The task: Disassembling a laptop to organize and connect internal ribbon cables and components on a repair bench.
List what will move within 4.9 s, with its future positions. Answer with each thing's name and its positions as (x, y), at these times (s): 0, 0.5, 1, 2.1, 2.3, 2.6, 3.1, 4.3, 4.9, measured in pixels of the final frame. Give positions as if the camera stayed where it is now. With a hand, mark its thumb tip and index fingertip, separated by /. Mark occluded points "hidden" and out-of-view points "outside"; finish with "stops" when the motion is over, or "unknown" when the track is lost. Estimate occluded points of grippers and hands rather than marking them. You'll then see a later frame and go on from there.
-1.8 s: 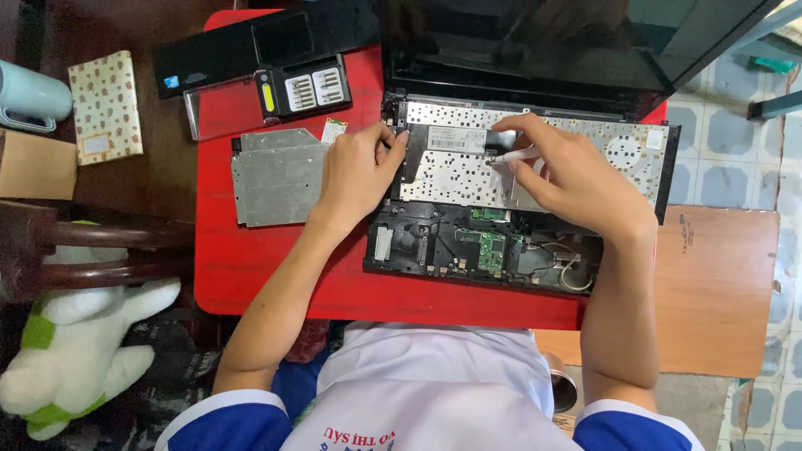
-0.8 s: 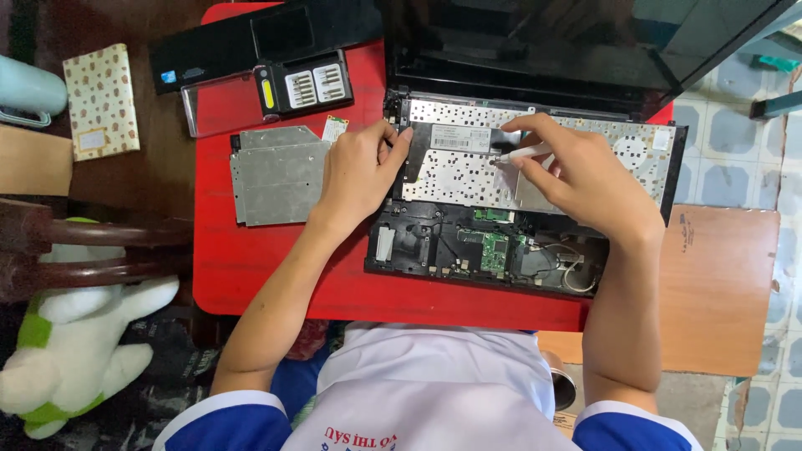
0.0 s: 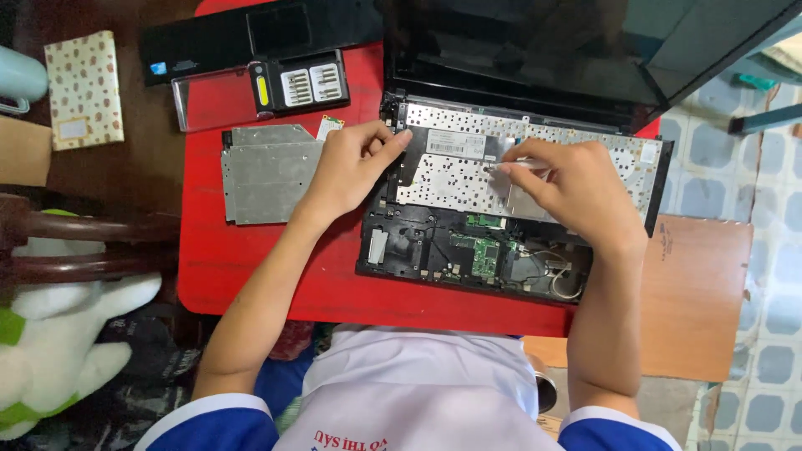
small white screwdriver: (518, 164) (502, 149) hidden (511, 165) (511, 164) (513, 162) (511, 165) hidden (512, 159)
left hand: (406, 137)/(396, 156) (391, 130)/(392, 162) stops
right hand: (508, 166)/(502, 162) (493, 152)/(491, 149) (503, 155)/(489, 138) (505, 171)/(485, 140) (506, 171)/(487, 137) (506, 166)/(489, 135) (500, 174)/(493, 132) (508, 157)/(503, 159) (503, 161)/(496, 131)

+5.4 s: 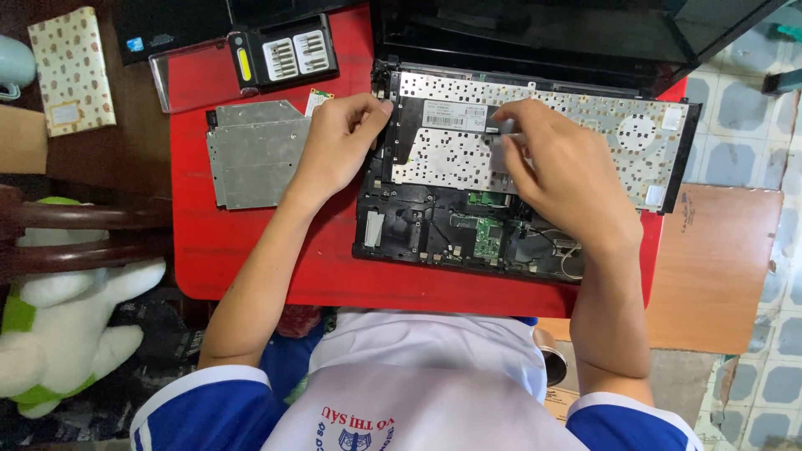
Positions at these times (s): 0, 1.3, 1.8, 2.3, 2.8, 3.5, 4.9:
small white screwdriver: (514, 137) (520, 135) (517, 137) (496, 139) (531, 129) (582, 114) (519, 120)
left hand: (385, 107)/(390, 127) (392, 105)/(386, 137) (392, 106)/(387, 136) (390, 104)/(376, 139) (389, 104)/(382, 137) (386, 102)/(374, 136) (393, 114)/(388, 135)
right hand: (506, 142)/(498, 122) (508, 133)/(509, 101) (506, 138)/(502, 104) (483, 143)/(487, 107) (501, 133)/(493, 108) (565, 111)/(564, 78) (513, 129)/(490, 121)

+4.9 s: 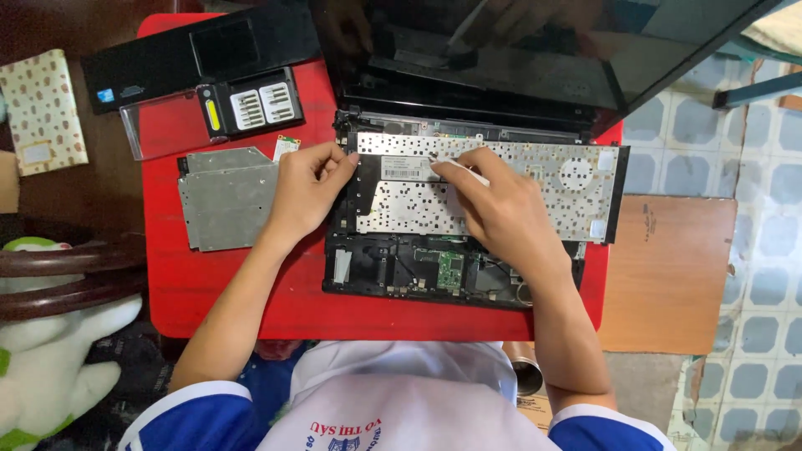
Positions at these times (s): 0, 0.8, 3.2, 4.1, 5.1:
black laptop keyboard with silver back: (485, 188) (482, 180) (562, 95) (505, 128) (442, 137)
left hand: (355, 159)/(351, 179) (352, 155)/(346, 174) (355, 196)/(385, 180) (292, 165)/(284, 140) (290, 129)/(289, 128)
right hand: (459, 180)/(438, 173) (448, 189)/(427, 184) (779, 124)/(779, 61) (734, 169)/(700, 105) (586, 156)/(609, 206)

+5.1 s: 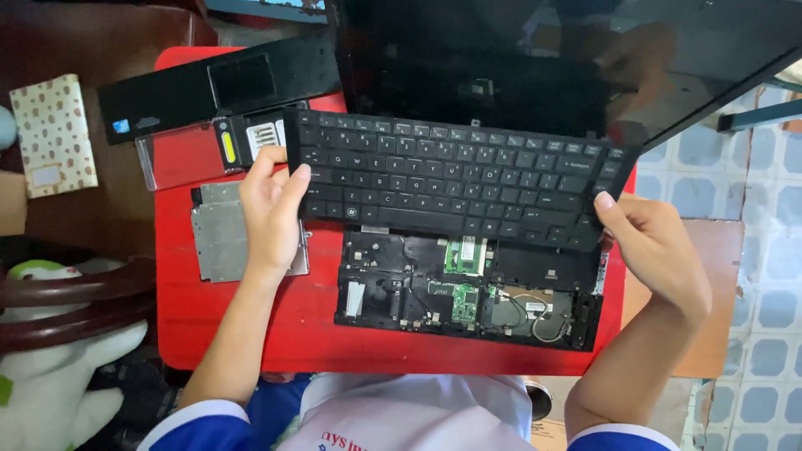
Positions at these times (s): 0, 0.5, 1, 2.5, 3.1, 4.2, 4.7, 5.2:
black laptop keyboard with silver back: (459, 177) (478, 198) (492, 207) (484, 230) (471, 233) (476, 224) stops
small white screwdriver: hidden hidden hidden hidden (682, 237) (506, 230) (506, 230) (456, 246)
left hand: (307, 168)/(306, 166) (341, 182)/(328, 201) (357, 193)/(340, 206) (339, 231)/(341, 227) (327, 238)/(343, 213) (349, 219)/(339, 227) (346, 210)/(350, 227) (331, 198)/(333, 202)
right hand: (602, 196)/(625, 247) (614, 202)/(663, 248) (611, 204)/(665, 252) (625, 241)/(657, 303) (740, 209)/(695, 262) (543, 208)/(557, 220) (487, 255)/(523, 239) (463, 278)/(457, 236)

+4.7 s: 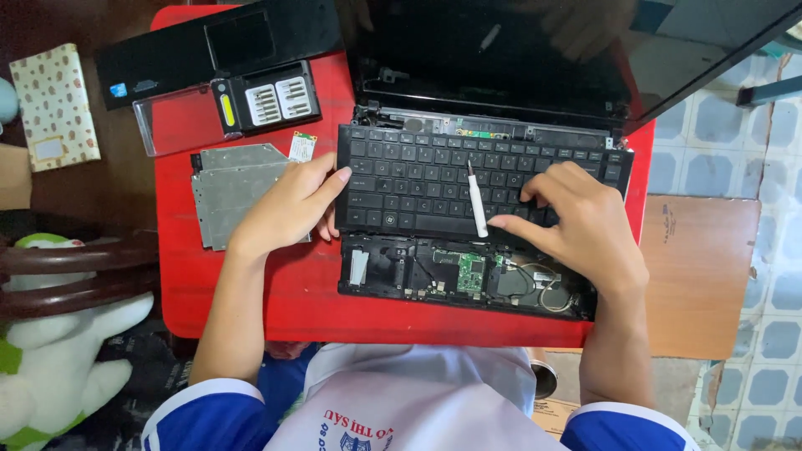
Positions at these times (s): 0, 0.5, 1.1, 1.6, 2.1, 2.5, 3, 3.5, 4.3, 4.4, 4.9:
small white screwdriver: (477, 202) (461, 208) (451, 212) (391, 230) (399, 254) (454, 261) stops
left hand: (348, 173)/(353, 192) (332, 159)/(335, 164) (376, 178)/(380, 178) (377, 184)/(381, 179) (378, 192)/(386, 187) (417, 195)/(422, 182) (428, 211)/(434, 186) (442, 219)/(434, 173) (445, 225)/(452, 181) (448, 222)/(444, 187) (449, 223)/(450, 185)
right hand: (495, 219)/(532, 204) (469, 242)/(464, 198) (494, 248)/(502, 223) (397, 245)/(426, 226) (415, 256)/(406, 256) (474, 222)/(476, 200) (473, 208)/(475, 191) (451, 223)/(491, 181) (467, 217)/(478, 190) (466, 217)/(475, 198) (477, 212)/(488, 191)

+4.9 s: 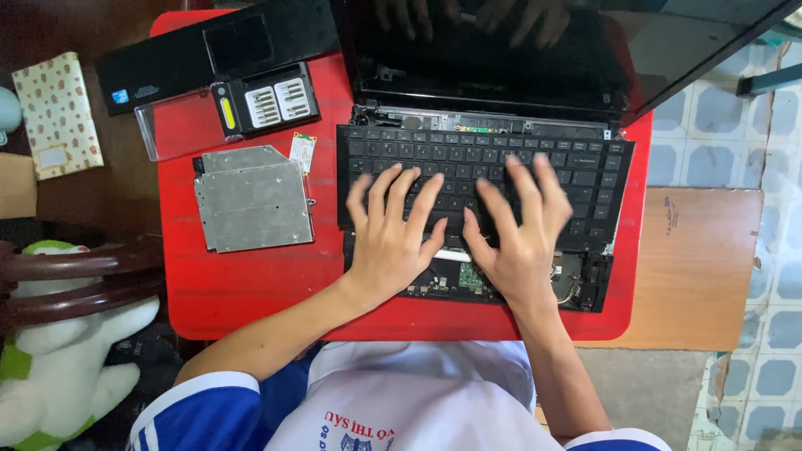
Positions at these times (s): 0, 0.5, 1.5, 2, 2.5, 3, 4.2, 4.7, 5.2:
left hand: (442, 218)/(442, 179) (443, 215)/(437, 167) (440, 215)/(449, 175) (440, 215)/(442, 168) (438, 206)/(430, 184) (405, 199)/(414, 185) (391, 188)/(406, 189) stops
right hand: (469, 206)/(480, 185) (476, 211)/(481, 187) (469, 214)/(471, 181) (469, 216)/(468, 197) (484, 215)/(484, 186) (481, 207)/(478, 202) unknown

